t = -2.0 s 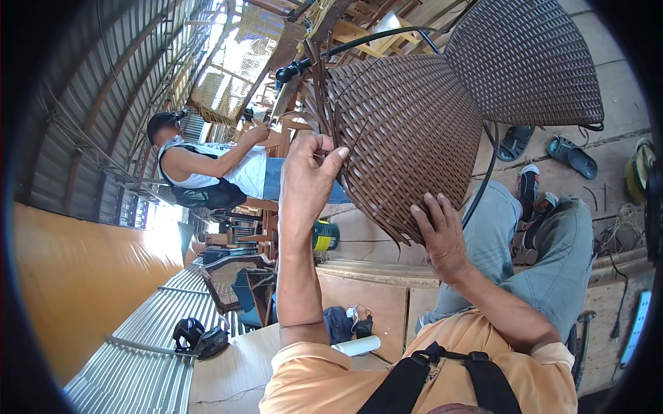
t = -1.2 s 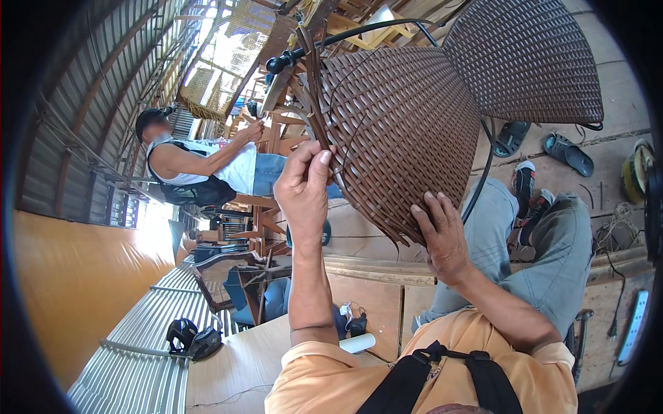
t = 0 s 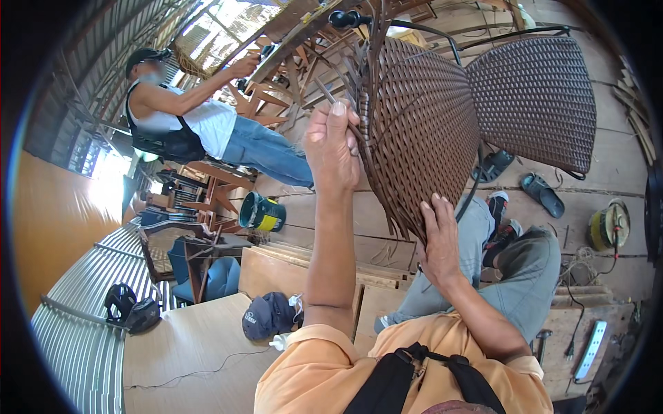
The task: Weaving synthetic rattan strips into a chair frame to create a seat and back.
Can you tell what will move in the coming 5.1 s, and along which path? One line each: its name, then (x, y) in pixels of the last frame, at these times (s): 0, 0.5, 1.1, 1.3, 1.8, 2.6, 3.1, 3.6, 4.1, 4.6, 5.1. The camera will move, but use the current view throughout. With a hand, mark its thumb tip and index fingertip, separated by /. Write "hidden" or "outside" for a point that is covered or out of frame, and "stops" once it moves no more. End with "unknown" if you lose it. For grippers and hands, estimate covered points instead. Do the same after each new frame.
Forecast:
brown woven rattan chair: (451, 119) (463, 130) (450, 115) (431, 119) (418, 128) (424, 129) (419, 125) (411, 139) (406, 132) (401, 138) (403, 129)
left hand: (336, 103)/(344, 104) (342, 102)/(355, 100) (328, 99)/(361, 105) (343, 94)/(359, 122) (354, 75)/(372, 105) (398, 172)/(403, 156) (410, 168)/(418, 151) (424, 187)/(431, 173) (453, 204)/(415, 172) (460, 214)/(416, 178) (460, 218)/(426, 183)
right hand: (427, 240)/(425, 203) (406, 239)/(414, 230) (395, 207)/(405, 206) (401, 210)/(414, 218) (415, 213)/(424, 231) (446, 174)/(435, 148) (446, 168)/(438, 139) (412, 79)/(415, 68) (426, 100)/(416, 100) (403, 117)/(395, 102) (415, 111)/(394, 101)

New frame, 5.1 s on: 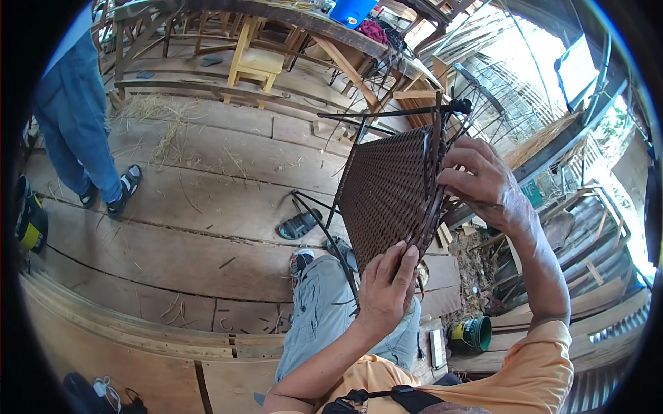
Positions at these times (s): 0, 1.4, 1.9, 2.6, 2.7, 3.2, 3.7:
brown woven rattan chair: (392, 191) (419, 196) (412, 196) (418, 214) (418, 218) (406, 221) (413, 216)
left hand: (413, 276)/(414, 247) (391, 274)/(390, 247) (393, 273)/(388, 244) (409, 184)/(408, 178) (426, 175)/(421, 172) (440, 177)/(435, 168) (439, 179)/(445, 169)
right hand: (454, 195)/(446, 179) (438, 187)/(437, 178) (433, 183)/(436, 174) (454, 155)/(446, 149) (448, 158)/(451, 140) (470, 161)/(481, 118) (467, 194)/(461, 182)

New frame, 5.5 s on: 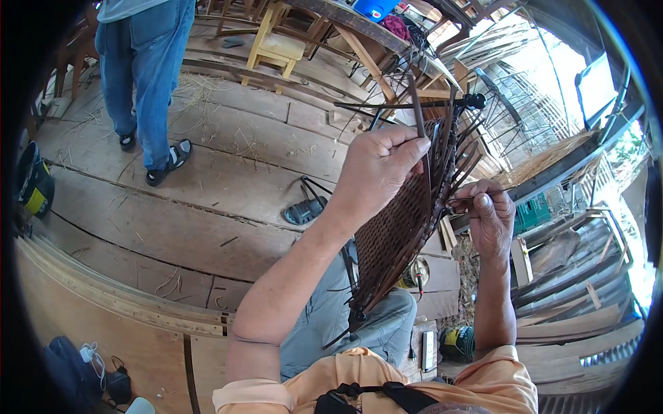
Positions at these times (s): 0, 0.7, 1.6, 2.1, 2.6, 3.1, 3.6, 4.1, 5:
brown woven rattan chair: (404, 212) (426, 182) (425, 206) (425, 198) (426, 202) (422, 180) (411, 177) (411, 179) (442, 194)
left hand: (426, 143)/(428, 152) (417, 189)/(407, 198) (420, 187)/(410, 194) (419, 178)/(403, 184) (433, 186)/(419, 186) (432, 222)/(426, 194) (419, 224)/(423, 185) (404, 222)/(395, 197) (458, 246)/(448, 205)
right hand: (483, 197)/(474, 190) (483, 172)/(466, 175) (475, 175)/(461, 181) (481, 197)/(474, 172) (454, 196)/(450, 188) (471, 165)/(473, 165) (473, 152)/(473, 148) (444, 219)/(457, 200) (407, 307)/(411, 283)

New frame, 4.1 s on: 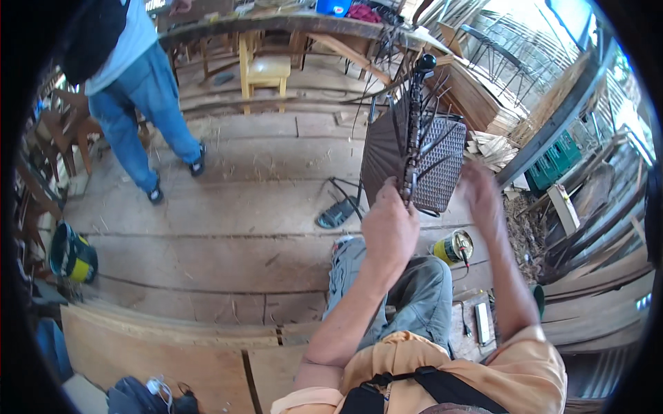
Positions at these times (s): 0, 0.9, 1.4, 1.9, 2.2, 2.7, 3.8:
brown woven rattan chair: (406, 160) (445, 165) (427, 203) (421, 214) (431, 212) (434, 221) (417, 226)
left hand: (410, 204)/(395, 182) (472, 215)/(450, 176) (439, 262)/(424, 225) (426, 276)/(416, 256) (423, 269)/(415, 260) (423, 258)/(416, 268) (393, 257)/(401, 278)
right hand: (454, 190)/(463, 167) (440, 286)/(440, 261) (484, 248)/(476, 240) (455, 215)/(454, 215) (455, 246)/(456, 238) (445, 225)/(451, 215) (468, 172)/(464, 180)

